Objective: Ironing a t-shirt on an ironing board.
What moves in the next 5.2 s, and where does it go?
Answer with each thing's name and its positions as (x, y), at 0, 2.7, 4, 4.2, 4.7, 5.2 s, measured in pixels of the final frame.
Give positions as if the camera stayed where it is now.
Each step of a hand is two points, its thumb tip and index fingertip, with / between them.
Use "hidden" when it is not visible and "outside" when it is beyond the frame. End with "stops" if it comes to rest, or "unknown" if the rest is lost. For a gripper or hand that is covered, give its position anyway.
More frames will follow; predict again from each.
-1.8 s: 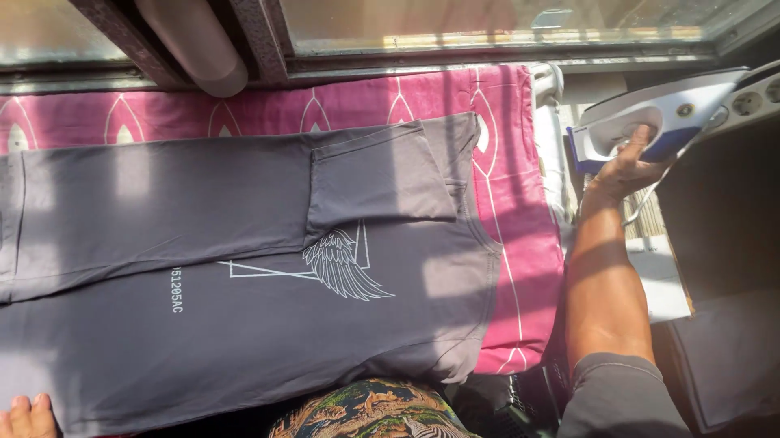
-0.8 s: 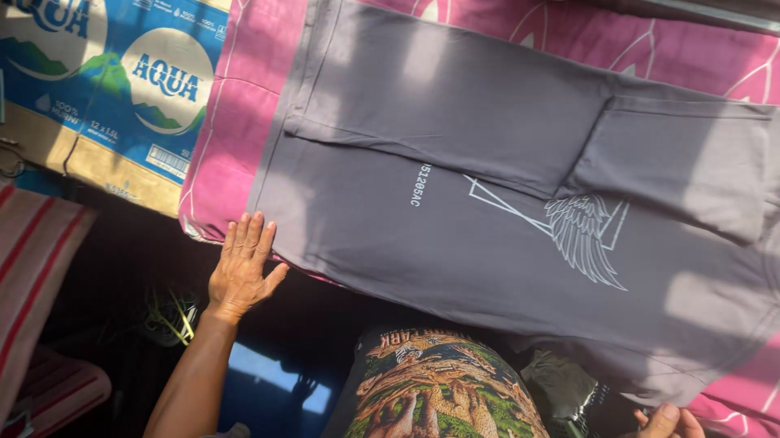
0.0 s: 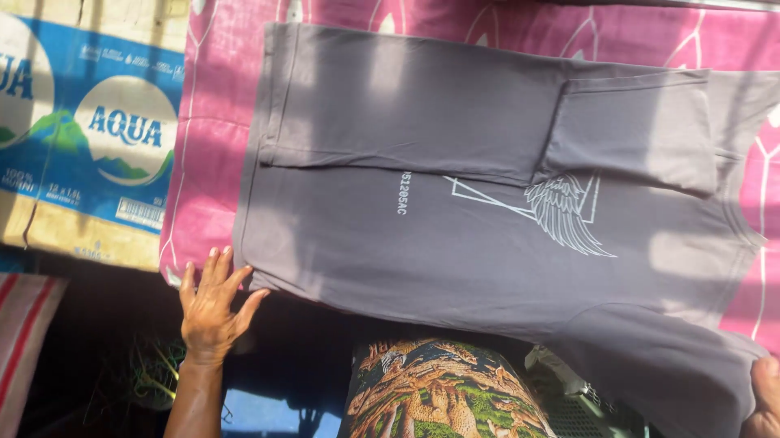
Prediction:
gray t-shirt: (494, 189) (523, 142) (510, 157) (509, 151) (510, 155) (497, 138)
left hand: (262, 287)/(245, 266) (356, 211)/(349, 151) (281, 69)/(273, 82) (276, 66)/(274, 74) (268, 61)/(262, 61) (384, 141)/(349, 118)

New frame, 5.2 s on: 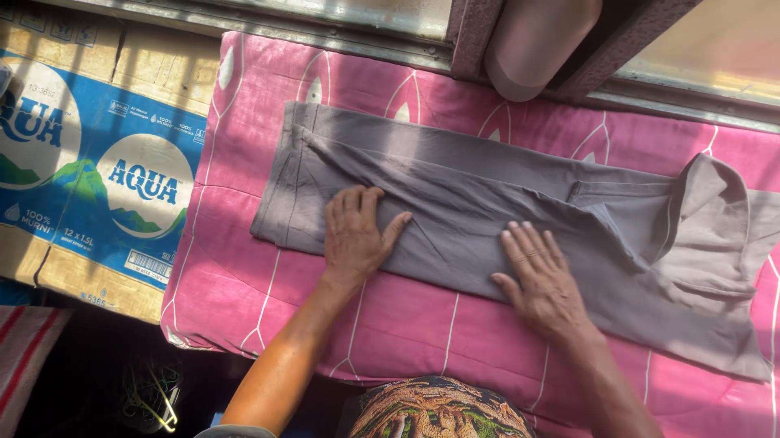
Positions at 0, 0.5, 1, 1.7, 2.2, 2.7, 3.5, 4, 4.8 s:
gray t-shirt: (518, 225) (518, 215) (522, 211) (519, 214) (519, 214) (519, 214) (514, 230) (513, 241) (516, 212)
left hand: (410, 217)/(380, 191) (372, 171)/(333, 145) (390, 172)/(337, 129) (367, 155)/(324, 117) (376, 222)/(350, 173) (468, 253)/(454, 193) (643, 361)/(657, 306) (744, 436)/outside (532, 278)/(519, 209)
right hand: (495, 277)/(504, 235) (491, 227)/(495, 200) (450, 152)/(460, 154) (410, 188)/(410, 146) (508, 277)/(525, 227) (750, 369)/outside outside outside outside

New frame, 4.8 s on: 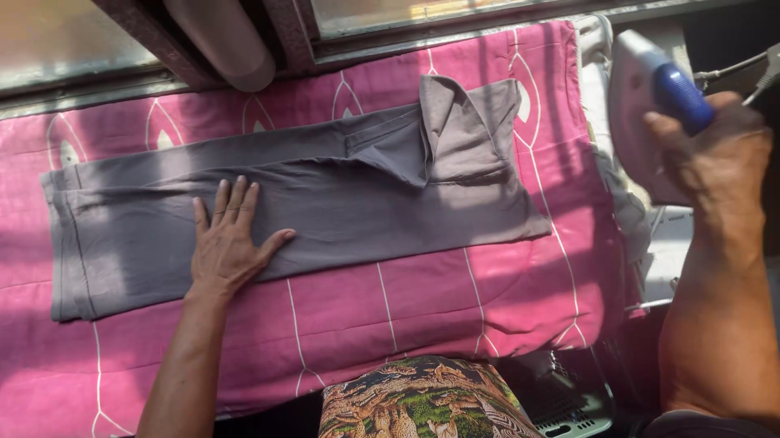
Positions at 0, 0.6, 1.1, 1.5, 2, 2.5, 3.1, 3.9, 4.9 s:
white and blue electric iron: (664, 116) (528, 232) (404, 179) (300, 197) (288, 205) (510, 203) (253, 213) outside (61, 244)
left hand: (295, 234)/(256, 184) (244, 224)/(210, 170) (232, 222)/(204, 171) (225, 225)/(198, 173) (135, 202)/(101, 160) (127, 200)/(93, 160) (88, 279)/(73, 273) outside outside
right hand: (645, 112)/(689, 120) (500, 216)/(562, 237) (386, 174)/(436, 167) (296, 201)/(335, 182) (293, 213)/(336, 195) (500, 206)/(551, 196) (257, 221)/(298, 195) outside/(32, 247) (67, 263)/(103, 238)

